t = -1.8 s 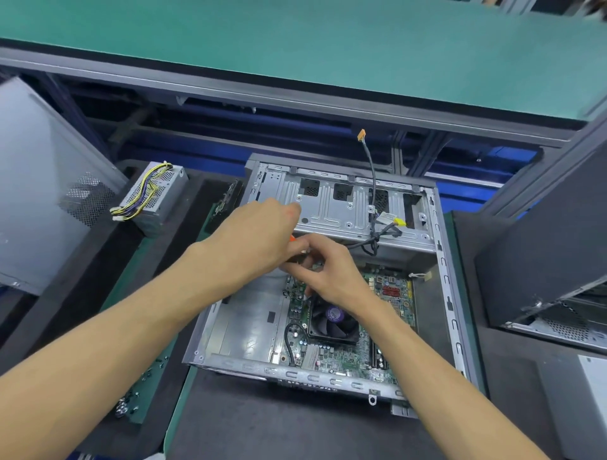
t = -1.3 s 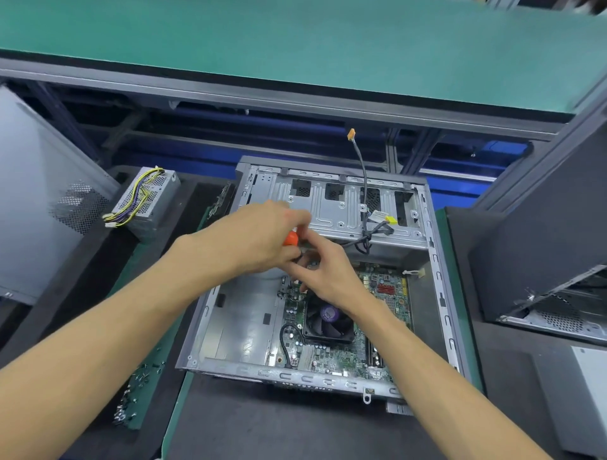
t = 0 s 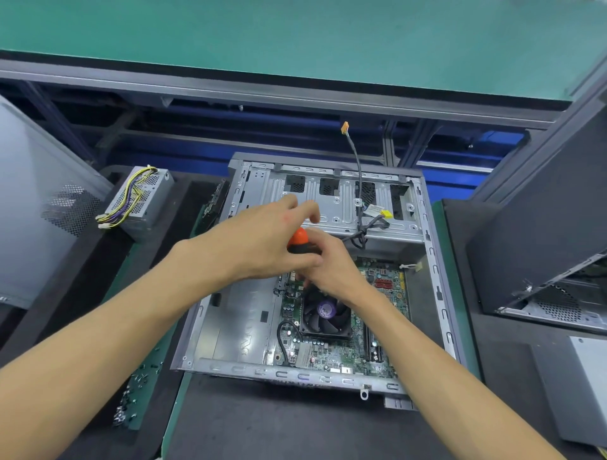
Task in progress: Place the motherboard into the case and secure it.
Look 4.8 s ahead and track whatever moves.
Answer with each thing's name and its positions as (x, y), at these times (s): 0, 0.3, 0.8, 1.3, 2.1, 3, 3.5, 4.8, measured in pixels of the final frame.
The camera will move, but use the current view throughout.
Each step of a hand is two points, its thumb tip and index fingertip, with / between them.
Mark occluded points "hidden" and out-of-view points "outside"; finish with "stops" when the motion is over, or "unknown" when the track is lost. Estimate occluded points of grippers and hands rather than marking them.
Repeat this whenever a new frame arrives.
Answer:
orange and black screwdriver: (300, 242) (296, 245) (297, 245) (287, 242) (145, 293) (157, 357) (162, 347) (167, 329)
left hand: (319, 258)/(314, 226) (296, 253)/(310, 245) (314, 262)/(301, 232) (288, 252)/(305, 233) (89, 281)/(107, 276) (145, 379)/(154, 370) (156, 396)/(161, 391) (173, 313)/(177, 311)
right hand: (287, 256)/(282, 246) (280, 255)/(286, 246) (282, 262)/(285, 253) (279, 253)/(283, 239) (113, 263)/(126, 276) (140, 349)/(156, 367) (147, 343)/(157, 358) (153, 325)/(162, 344)

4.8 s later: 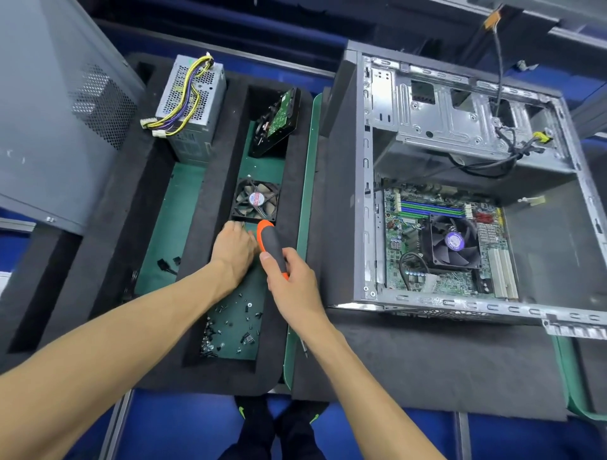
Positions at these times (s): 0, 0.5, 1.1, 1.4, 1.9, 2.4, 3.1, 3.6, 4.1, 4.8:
orange and black screwdriver: (277, 258) (275, 256) (336, 201) (558, 152) outside outside outside outside outside (569, 175)
small metal screw: hidden hidden hidden (369, 169) (558, 163) (592, 129) outside outside outside hidden
left hand: (245, 243)/(245, 241) (244, 250)/(249, 255) (281, 193)/(282, 200) (367, 150)/(375, 152) (564, 166)/(545, 157) (597, 134)/(576, 129) outside/(601, 114) outside (497, 252)/(473, 210) (489, 257)/(474, 214)
right hand: (261, 254)/(274, 274) (260, 251)/(274, 274) (333, 152)/(334, 183) outside/(566, 146) outside outside outside outside outside (541, 175)/(561, 177)

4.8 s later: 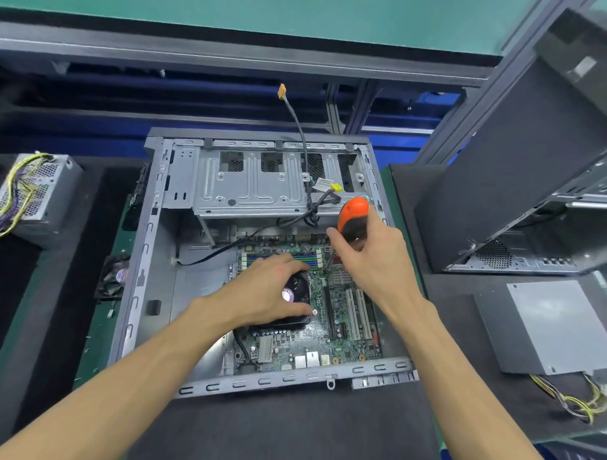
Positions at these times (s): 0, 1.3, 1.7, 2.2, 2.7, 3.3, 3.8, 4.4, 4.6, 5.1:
orange and black screwdriver: (353, 223) (345, 226) (341, 227) (337, 230) (334, 231) (336, 231) (344, 235) stops
left hand: (316, 308)/(311, 263) (314, 309)/(311, 263) (313, 310)/(310, 263) (309, 236)/(315, 229) (351, 226)/(336, 213) (323, 229)/(346, 227) (348, 243)/(346, 215) (343, 229)/(344, 217) (354, 230)/(339, 210) (356, 228)/(336, 215)
right hand: (329, 227)/(349, 225) (322, 232)/(345, 224) (318, 236)/(341, 227) (312, 239)/(344, 228) (310, 251)/(324, 219) (315, 245)/(320, 233) (330, 248)/(329, 240) (322, 248)/(331, 244) (323, 249)/(328, 246) (319, 250)/(328, 249)

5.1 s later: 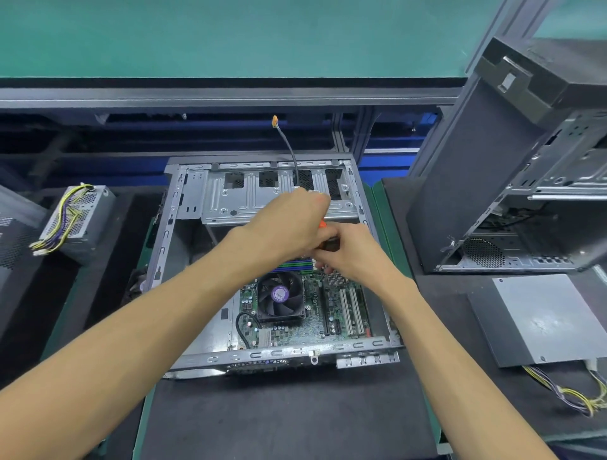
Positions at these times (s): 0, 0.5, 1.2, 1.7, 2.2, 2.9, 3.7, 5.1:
orange and black screwdriver: (325, 232) (329, 232) (145, 256) (59, 359) (105, 385) (108, 388) (91, 385) (340, 208)
left hand: (333, 226)/(317, 217) (336, 230)/(328, 220) (77, 248)/(93, 257) (76, 399)/(92, 385) (112, 411)/(123, 408) (91, 431)/(112, 408) (105, 418)/(118, 407) (253, 222)/(253, 217)
right hand: (307, 250)/(313, 248) (312, 248)/(322, 249) (99, 212)/(125, 247) (25, 352)/(43, 352) (83, 380)/(97, 392) (85, 389)/(97, 397) (70, 385)/(87, 399) (367, 187)/(339, 195)

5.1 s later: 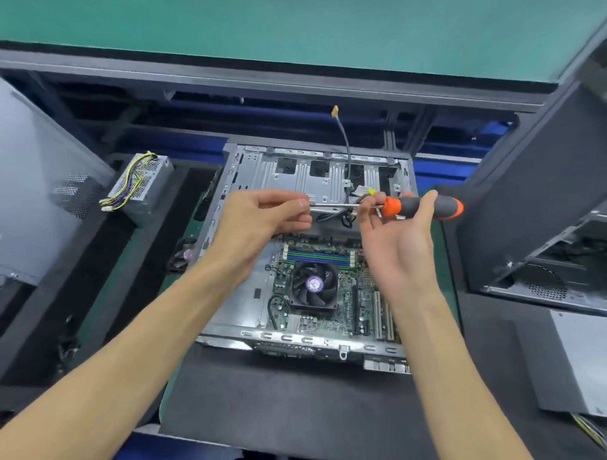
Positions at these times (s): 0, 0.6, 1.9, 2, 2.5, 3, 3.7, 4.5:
orange and black screwdriver: (394, 206) (405, 201) (402, 212) (405, 213) (429, 209) (448, 225) (440, 227) (391, 279)
small metal screw: (310, 205) (327, 200) (337, 195) (339, 195) (342, 221) (352, 242) (350, 222) hidden
left hand: (305, 206)/(305, 202) (320, 198)/(326, 199) (334, 200)/(337, 192) (334, 199)/(339, 191) (336, 228)/(345, 202) (350, 258)/(356, 238) (346, 226)/(349, 222) (400, 279)/(411, 258)
right hand: (426, 188)/(395, 192) (432, 181)/(405, 193) (432, 197)/(405, 200) (435, 198)/(411, 205) (458, 188)/(435, 197) (480, 201)/(453, 211) (476, 210)/(447, 215) (370, 288)/(383, 289)

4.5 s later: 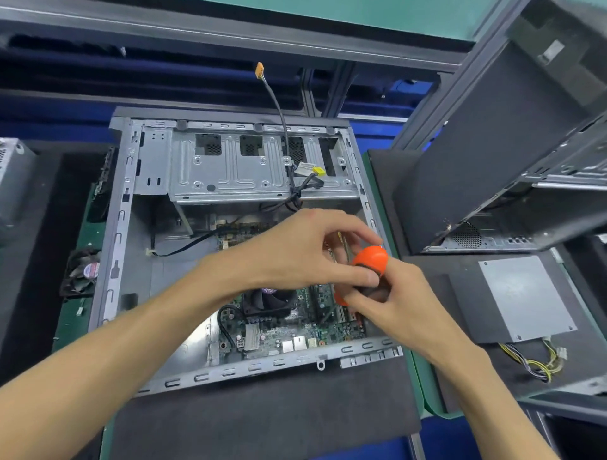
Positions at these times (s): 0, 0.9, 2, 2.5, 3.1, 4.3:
orange and black screwdriver: (362, 275) (347, 290) (350, 303) (377, 329) (369, 319) (373, 321)
left hand: (375, 278)/(380, 249) (357, 296)/(357, 269) (362, 321)/(355, 285) (368, 325)/(370, 309) (388, 320)/(360, 297) (377, 329)/(381, 313)
right hand: (339, 288)/(353, 285) (331, 306)/(345, 300) (335, 329)/(354, 329) (345, 354)/(343, 347) (347, 343)/(354, 338) (349, 341)/(369, 334)

